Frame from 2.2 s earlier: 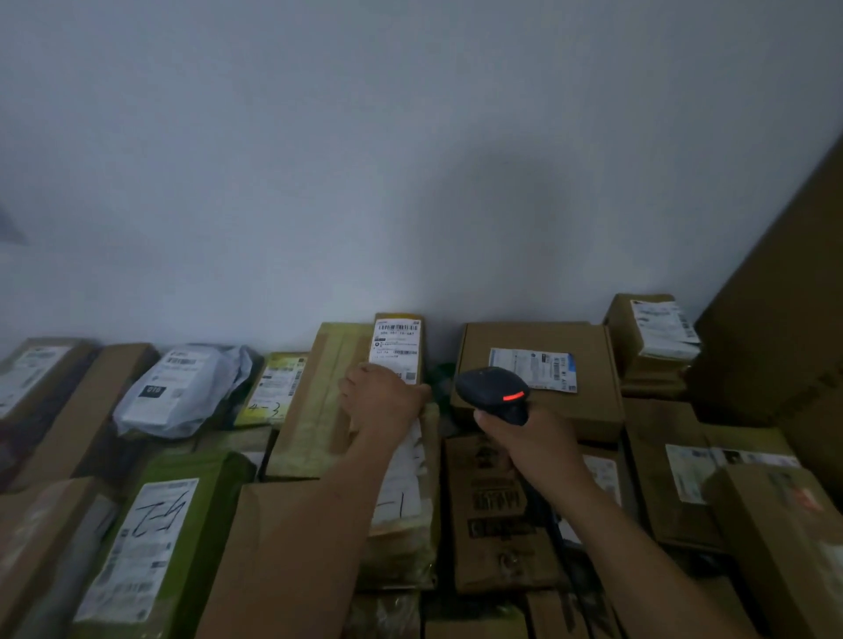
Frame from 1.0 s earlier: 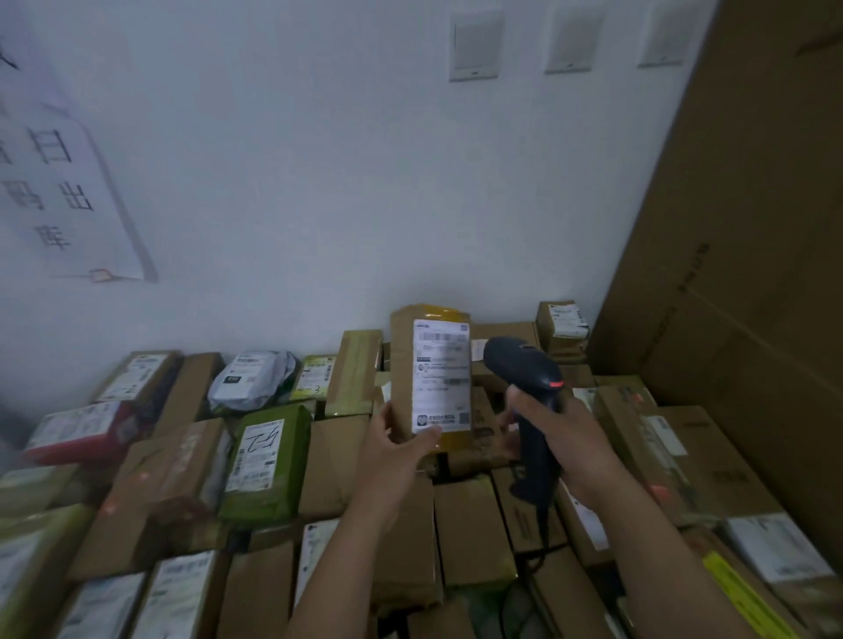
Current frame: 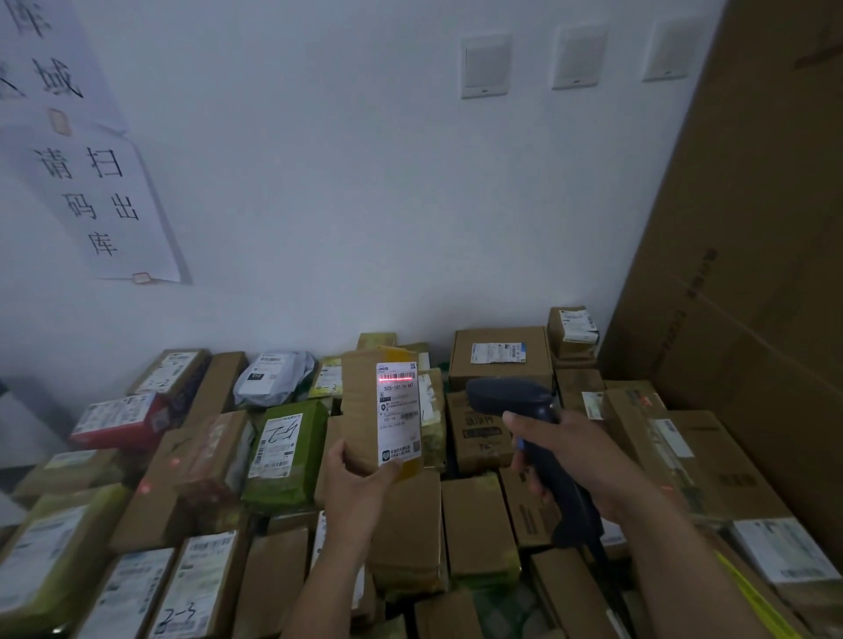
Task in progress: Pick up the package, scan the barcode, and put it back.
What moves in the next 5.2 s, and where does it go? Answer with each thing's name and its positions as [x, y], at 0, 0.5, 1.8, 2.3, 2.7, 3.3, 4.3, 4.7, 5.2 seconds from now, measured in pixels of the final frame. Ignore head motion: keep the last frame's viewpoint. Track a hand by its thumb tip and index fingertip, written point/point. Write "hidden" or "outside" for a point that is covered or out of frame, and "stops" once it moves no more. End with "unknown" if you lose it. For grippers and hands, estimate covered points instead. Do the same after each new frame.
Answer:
black handheld barcode scanner: [531, 432] [565, 373] [480, 377] [477, 382] [492, 386] [488, 408] [561, 388] [550, 370] [489, 358]
small cardboard box with yellow ends: [383, 411] [452, 382] [499, 342] stops
tape-wrapped package marked 1-1: [431, 406] [431, 406] [415, 413] [426, 383] [378, 387] [370, 420] [462, 410] [498, 420] [486, 434]
left hand: [401, 461]/[353, 436] [459, 405]/[443, 404] [420, 401]/[388, 399] [421, 383]/[402, 366] [381, 416]/[351, 377] [378, 455]/[333, 410] [455, 417]/[419, 394] [483, 414]/[468, 408] [427, 378]/[413, 375]
right hand: [503, 415]/[509, 443] [542, 361]/[543, 376] [461, 374]/[463, 379] [465, 375]/[461, 388] [470, 380]/[471, 391] [467, 403]/[473, 430] [539, 376]/[539, 397] [526, 362]/[530, 380] [472, 347]/[474, 366]

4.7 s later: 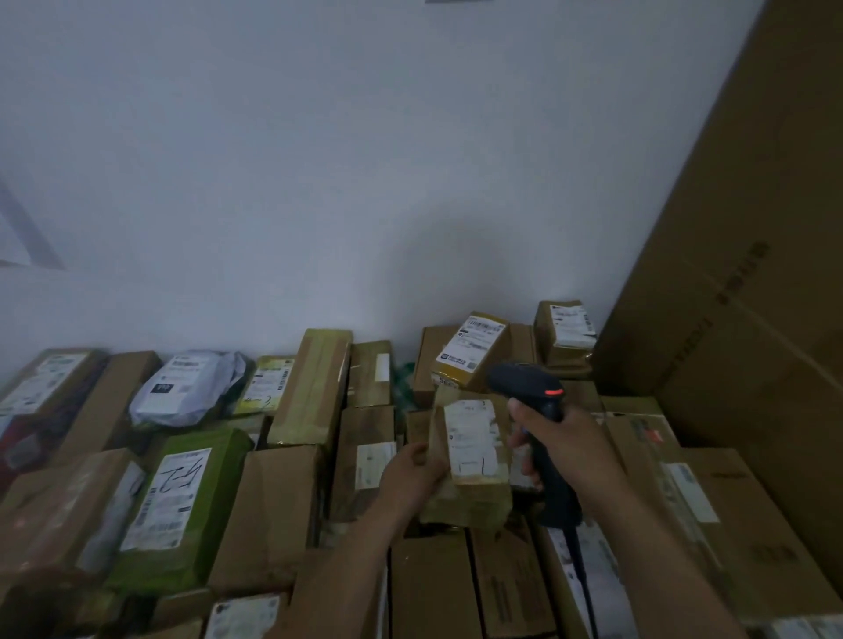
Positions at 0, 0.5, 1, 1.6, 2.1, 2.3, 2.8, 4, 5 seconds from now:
black handheld barcode scanner: [540, 419] [459, 380] [462, 379] [466, 380] [468, 390] [469, 390] [478, 400] outside outside
yellow-taped box with 231 label: [370, 373] [371, 372] [373, 373] [369, 337] [374, 352] [374, 355] [358, 359] [234, 489] [200, 498]
left hand: [447, 458]/[430, 442] [382, 393]/[366, 387] [392, 389]/[341, 378] [378, 361]/[338, 342] [403, 390]/[350, 371] [403, 392]/[351, 389] [346, 374]/[294, 363] [206, 626]/[60, 533] outside/[101, 549]
right hand: [506, 405]/[511, 430] [436, 364]/[438, 390] [443, 361]/[445, 386] [444, 367]/[444, 389] [449, 375]/[447, 395] [450, 374]/[449, 396] [452, 391]/[453, 407] outside outside

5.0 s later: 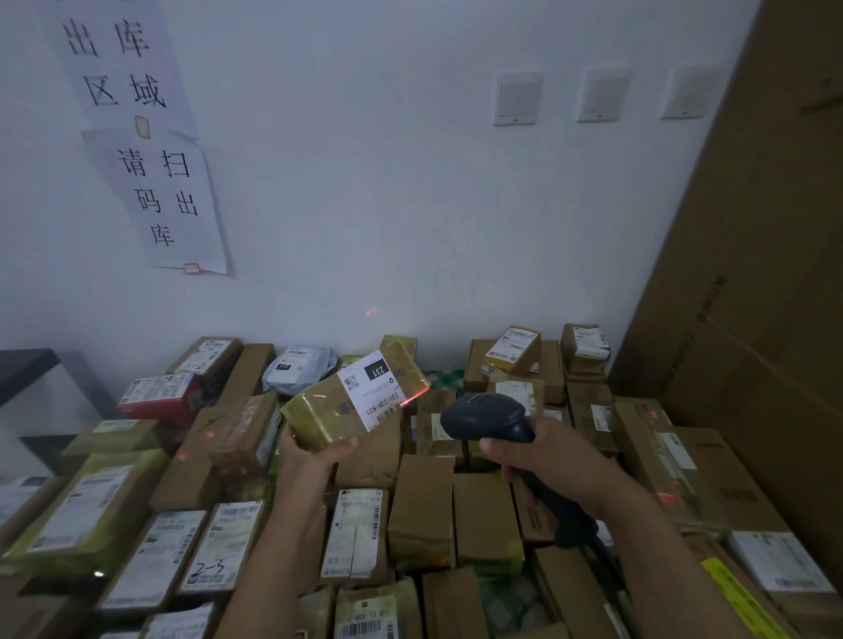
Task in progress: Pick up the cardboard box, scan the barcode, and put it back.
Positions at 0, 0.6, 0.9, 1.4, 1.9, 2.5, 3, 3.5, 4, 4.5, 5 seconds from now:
black handheld barcode scanner: [504, 437] [520, 359] [519, 342] [508, 341] [516, 359] [515, 358] [515, 357] [531, 352] [541, 357] [516, 366] [505, 401]
small cardboard box with yellow ends: [512, 350] [512, 350] [512, 350] [512, 350] [512, 350] [512, 350] [512, 350] [512, 350] [481, 332] [446, 351] [444, 355]
yellow-taped box with 231 label: [357, 398] [405, 373] [446, 354] [443, 337] [436, 336] [432, 349] [437, 371] [451, 354] [447, 353] hidden hidden
left hand: [360, 443]/[315, 409] [407, 405]/[355, 379] [446, 396]/[389, 345] [448, 358]/[426, 335] [451, 368]/[415, 342] [448, 377]/[422, 360] [452, 389]/[424, 375] [480, 351]/[468, 344] [488, 349]/[472, 342] [448, 371]/[428, 359] [454, 449]/[433, 439]
right hand: [481, 442]/[493, 453] [496, 353]/[500, 366] [500, 334]/[505, 338] [491, 335]/[492, 341] [504, 346]/[503, 366] [502, 346]/[502, 363] [504, 344]/[501, 366] [520, 340]/[516, 360] [525, 345]/[526, 362] [500, 358]/[505, 375] [491, 405]/[500, 421]

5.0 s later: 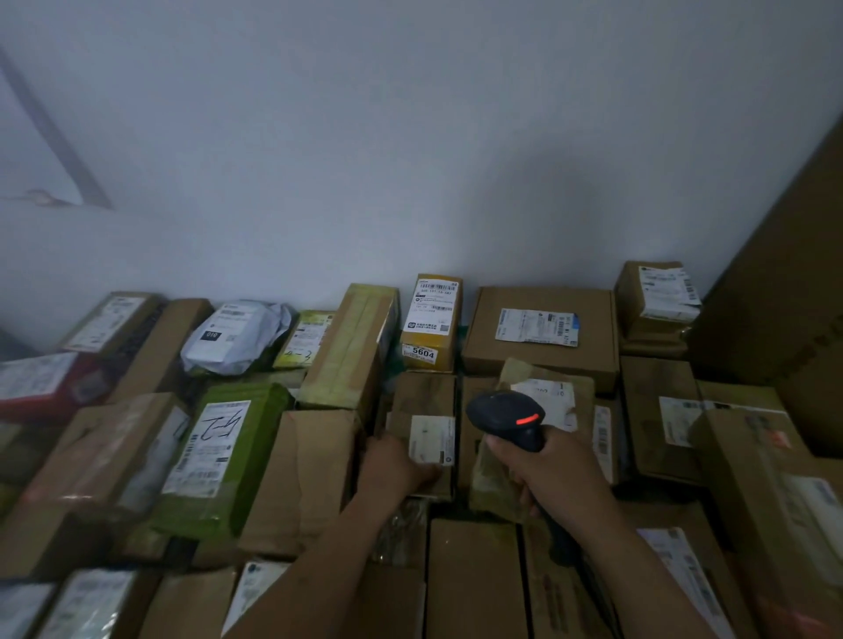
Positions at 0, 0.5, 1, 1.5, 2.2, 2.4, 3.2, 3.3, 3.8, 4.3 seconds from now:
black handheld barcode scanner: [514, 428] [515, 439] [497, 573] outside outside outside [544, 437] [543, 426] [529, 430] [534, 432]
flat brown box with small pale label: [421, 435] [419, 423] [366, 497] outside [331, 628] [480, 510] [524, 443] stops
printed brown box with blue-and-white label: hidden hidden hidden hidden hidden hidden [406, 443] [409, 441] [432, 446] [436, 426]
left hand: [440, 465]/[413, 443] [411, 433]/[401, 419] [315, 440]/[304, 421] [234, 519]/[218, 513] [280, 519]/[267, 513] [401, 487]/[388, 472] [420, 459]/[410, 433] [428, 462]/[404, 425] [433, 473]/[425, 445] [432, 445]/[401, 416]
right hand: [489, 435]/[504, 462] [489, 447]/[506, 470] [459, 600]/[488, 632] outside outside outside [517, 446]/[538, 494] [516, 437]/[537, 479] [500, 439]/[518, 458] [507, 432]/[520, 454]

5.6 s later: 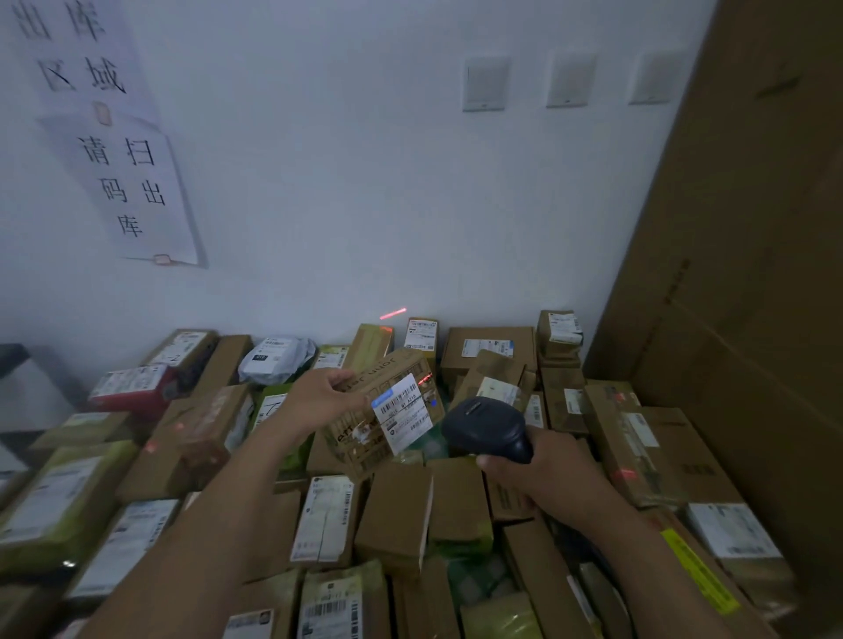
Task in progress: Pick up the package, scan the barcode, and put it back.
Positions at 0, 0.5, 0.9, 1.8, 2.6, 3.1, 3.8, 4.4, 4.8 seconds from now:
black handheld barcode scanner: [493, 437] [497, 411] [518, 386] [536, 402] [541, 410] [542, 422] [549, 426] [597, 442] [576, 430]
tape-wrapped package marked 1-1: [474, 400] [474, 400] [474, 400] [474, 400] [474, 400] [474, 400] [474, 400] [513, 382] [488, 378]
flat brown box with small pale label: [493, 385] [493, 385] [493, 385] [493, 385] [422, 398] [429, 410] [428, 400] [427, 407] [427, 407]
printed brown box with blue-and-white label: [385, 412] [391, 391] [411, 385] [435, 406] hidden hidden hidden hidden hidden
left hand: [370, 399]/[353, 368] [372, 377]/[350, 368] [398, 388]/[396, 388] [434, 383]/[430, 373] [443, 424]/[394, 403] [432, 444]/[421, 409] [446, 411]/[438, 396] [537, 429]/[494, 391] [494, 407]/[462, 386]
right hand: [477, 457]/[492, 452] [478, 424]/[490, 433] [494, 378]/[497, 401] [519, 399]/[517, 417] [524, 406]/[521, 423] [524, 418]/[524, 434] [532, 424]/[533, 444] [577, 436]/[578, 450] [558, 427]/[559, 445]

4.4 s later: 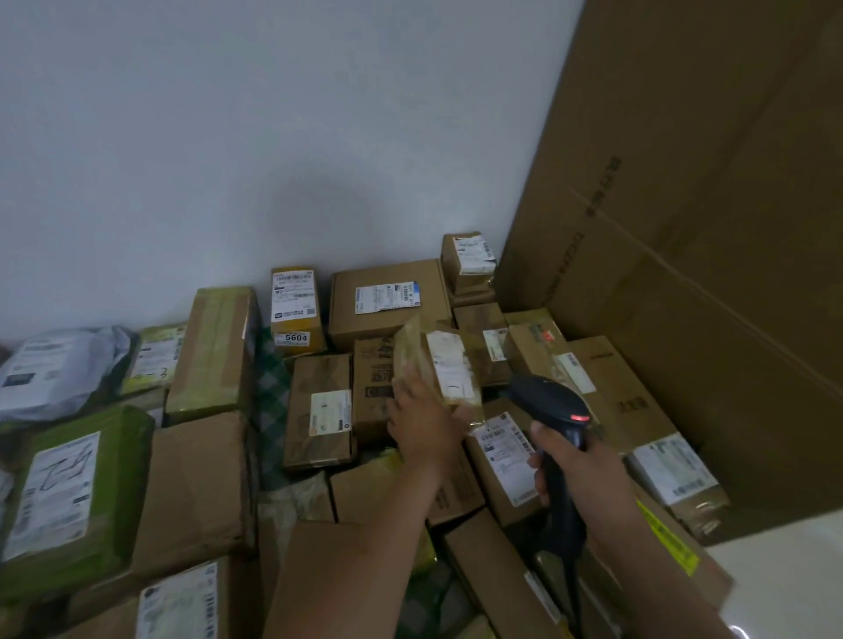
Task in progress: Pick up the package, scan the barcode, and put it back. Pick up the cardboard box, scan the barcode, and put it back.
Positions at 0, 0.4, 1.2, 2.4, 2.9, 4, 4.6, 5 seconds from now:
black handheld barcode scanner: [557, 432] [530, 423] [449, 453] [473, 587] outside [537, 521] [541, 485] [471, 499]
tape-wrapped package marked 1-1: [439, 370] [402, 372] [302, 389] [300, 403] stops
plain brown box with large white label: [310, 577] [310, 577] [310, 577] [220, 621] outside [398, 564] [469, 492] [472, 469]
left hand: [468, 405]/[406, 364] [412, 394]/[363, 367] [326, 427]/[300, 392] outside/[200, 638] outside [385, 540]/[380, 547] [449, 476]/[451, 479] [359, 530]/[332, 514]
right hand: [531, 429]/[534, 447] [506, 423]/[511, 448] [426, 460]/[436, 487] [440, 616]/outside outside [508, 536]/[537, 574] [514, 492]/[529, 523] [448, 513]/[468, 539]

